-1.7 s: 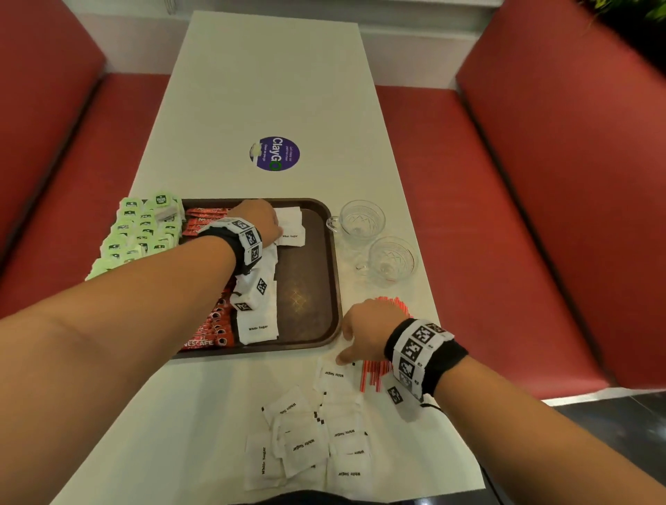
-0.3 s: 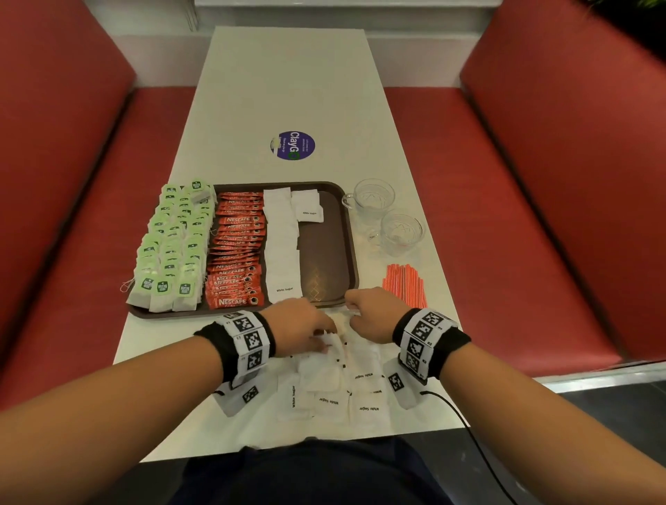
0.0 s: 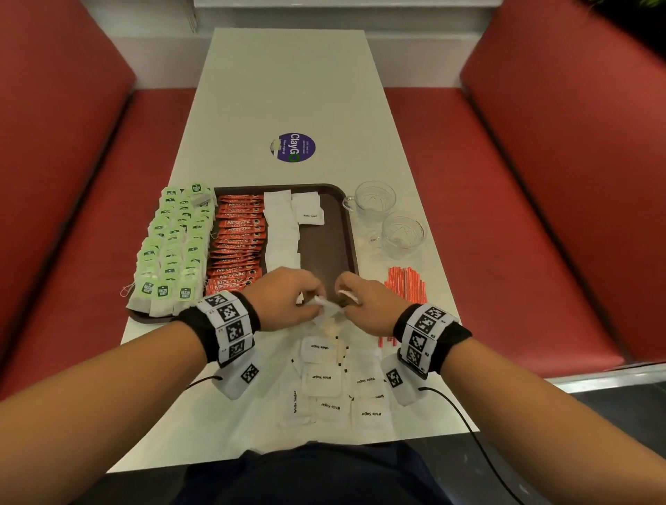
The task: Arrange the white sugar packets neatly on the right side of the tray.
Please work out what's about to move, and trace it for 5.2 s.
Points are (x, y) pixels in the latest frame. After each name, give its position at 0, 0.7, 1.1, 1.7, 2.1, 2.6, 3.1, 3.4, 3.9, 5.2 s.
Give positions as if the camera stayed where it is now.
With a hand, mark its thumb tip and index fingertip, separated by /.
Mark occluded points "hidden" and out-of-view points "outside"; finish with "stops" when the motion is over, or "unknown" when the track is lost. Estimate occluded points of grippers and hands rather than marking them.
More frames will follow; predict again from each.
white sugar packet: (325, 309) (332, 242) (312, 217) (320, 220) (313, 215) hidden hidden hidden hidden hidden
white sugar packet: (349, 297) (352, 249) (348, 235) (342, 245) (334, 234) (309, 222) (318, 224) (321, 225) (313, 224) (313, 224)
white sugar packet: (319, 349) (319, 349) (319, 349) (319, 349) (319, 349) (319, 349) (319, 349) (319, 349) (319, 348) (319, 272)
white sugar packet: (361, 360) (361, 360) (361, 360) (361, 360) (361, 360) (361, 360) (361, 360) (361, 363) (360, 359) (345, 281)
left hand: (321, 310)/(320, 305) (325, 241)/(325, 235) (307, 212)/(298, 210) (328, 215)/(309, 211) (355, 193)/(337, 210) (302, 219)/(296, 216) (315, 222)/(311, 211) (322, 233)/(324, 225) (327, 348)/(327, 332) (323, 277)/(320, 275)
right hand: (345, 307)/(341, 297) (340, 252)/(341, 255) (348, 242)/(348, 247) (343, 241)/(342, 251) (341, 228)/(343, 246) (339, 279)/(338, 274) (353, 350)/(353, 327) (360, 374)/(357, 344) (359, 354)/(360, 344) (328, 278)/(329, 283)

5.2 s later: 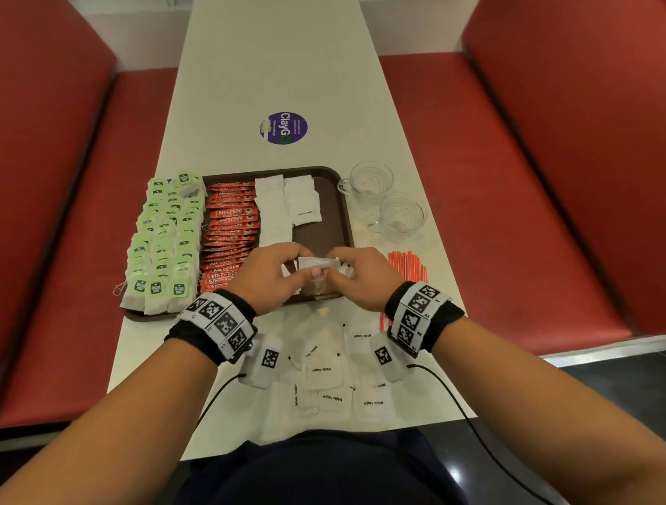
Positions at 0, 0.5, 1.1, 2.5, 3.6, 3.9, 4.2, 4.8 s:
white sugar packet: (314, 263) (301, 211) (313, 218) hidden hidden hidden hidden hidden
white sugar packet: (341, 271) (339, 245) (340, 242) (308, 224) (310, 213) hidden hidden hidden
white sugar packet: hidden hidden (334, 255) (339, 228) (329, 235) (302, 221) (311, 233) (317, 236)
left hand: (318, 269)/(315, 267) (297, 216)/(289, 205) (315, 215)/(313, 209) (300, 215)/(296, 217) (324, 241)/(324, 238) (294, 226)/(293, 220) (303, 233)/(301, 221) (314, 235)/(313, 238)
right hand: (323, 269)/(325, 273) (337, 235)/(334, 240) (329, 245)/(334, 241) (342, 226)/(343, 228) (326, 237)/(330, 233) (333, 272)/(342, 256) (346, 325)/(362, 311) (359, 350)/(370, 328)

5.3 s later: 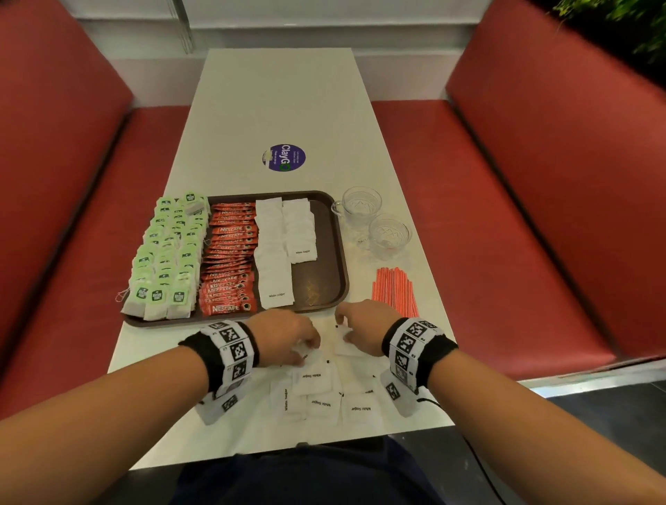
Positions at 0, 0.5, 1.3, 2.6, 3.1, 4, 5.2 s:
white sugar packet: (344, 333) (345, 327) (331, 276) (308, 267) (308, 265) (303, 268) hidden
white sugar packet: (305, 355) (299, 347) (311, 268) (306, 248) hidden hidden hidden
white sugar packet: (312, 378) (312, 378) (312, 378) (312, 378) (312, 378) (301, 356) (298, 272)
white sugar packet: (360, 409) (360, 409) (360, 409) (360, 409) (360, 409) (358, 388) (324, 274)
left hand: (306, 360)/(317, 345) (295, 357)/(302, 340) (307, 263)/(304, 263) (305, 261)/(300, 256) (308, 258)/(304, 248) (304, 362)/(313, 333) (296, 268)/(294, 269)
right hand: (344, 335)/(341, 323) (347, 324)/(353, 326) (325, 278)/(324, 278) (330, 272)/(328, 246) (321, 276)/(318, 255) (356, 391)/(350, 362) (314, 274)/(312, 276)

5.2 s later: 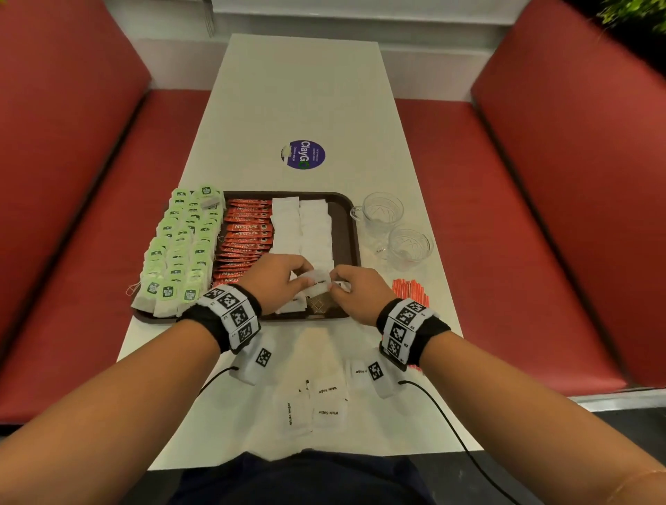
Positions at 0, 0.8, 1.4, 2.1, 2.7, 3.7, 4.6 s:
white sugar packet: (341, 284) (334, 262) (322, 287) (321, 288) (321, 288) hidden hidden
white sugar packet: (360, 372) (360, 372) (360, 372) (366, 388) (365, 391) (347, 296) (340, 263)
white sugar packet: (328, 388) (328, 388) (328, 388) (328, 388) (333, 370) (322, 291) (325, 297)
left hand: (313, 276)/(310, 276) (325, 248)/(318, 257) (314, 280)/(301, 279) (335, 363)/(334, 353) (330, 380)/(339, 361) (325, 294)/(322, 290) (336, 284)/(332, 272)
right hand: (330, 283)/(328, 285) (342, 266)/(342, 263) (346, 285)/(340, 269) (351, 358)/(355, 332) (359, 365)/(354, 354) (332, 290)/(331, 287) (341, 271)/(343, 275)

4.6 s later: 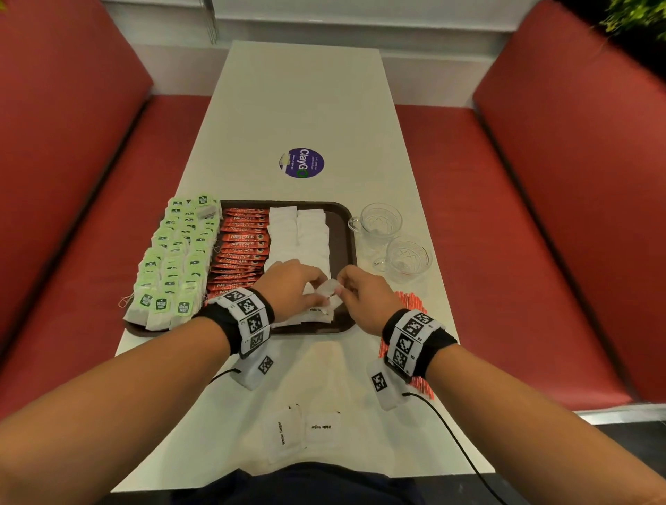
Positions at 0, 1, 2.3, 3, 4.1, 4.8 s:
white sugar packet: (329, 288) (315, 318) hidden hidden hidden hidden
white sugar packet: (322, 429) (322, 429) (316, 332) (315, 318) stops
white sugar packet: (295, 416) (295, 416) (265, 323) (285, 317) (286, 313) (280, 318)
white sugar packet: (283, 433) (283, 433) (283, 433) (283, 433) (283, 433) (285, 419)
left hand: (331, 298)/(328, 285) (302, 361)/(301, 348) (264, 326)/(273, 315) (284, 312)/(282, 308) (286, 313)/(278, 304) (283, 418)/(294, 383)
right hand: (337, 285)/(338, 288) (325, 339)/(323, 316) (317, 340)/(316, 326) (316, 310)/(318, 311) (323, 319)/(332, 306) (301, 401)/(311, 377)

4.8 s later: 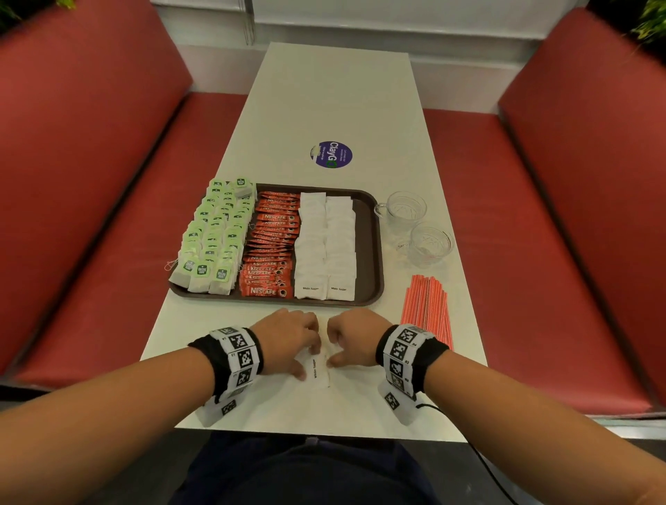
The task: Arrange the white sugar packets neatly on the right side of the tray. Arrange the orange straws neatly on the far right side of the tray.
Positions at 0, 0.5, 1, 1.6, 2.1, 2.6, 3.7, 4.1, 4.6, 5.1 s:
white sugar packet: (315, 369) (327, 304) (342, 279) hidden hidden hidden hidden hidden hidden hidden
bunch of orange straws: (427, 311) (427, 311) (427, 311) (418, 330) (421, 329) (421, 330) (402, 329) (400, 317) (388, 298) (387, 270)
left hand: (309, 377)/(319, 348) (329, 313)/(327, 305) (331, 283)/(331, 271) (386, 283)/(399, 276) (426, 304)/(457, 304) (424, 319)/(430, 309) (397, 330)/(392, 324) (400, 319)/(394, 312) (393, 307)/(382, 302) (389, 274)/(381, 268)
right hand: (326, 363)/(336, 344) (333, 309)/(337, 309) (369, 293)/(366, 261) (412, 295)/(414, 286) (425, 326)/(458, 321) (436, 338)/(451, 325) (420, 336)/(418, 335) (425, 323)/(417, 318) (404, 305)/(398, 302) (402, 243)/(402, 271)

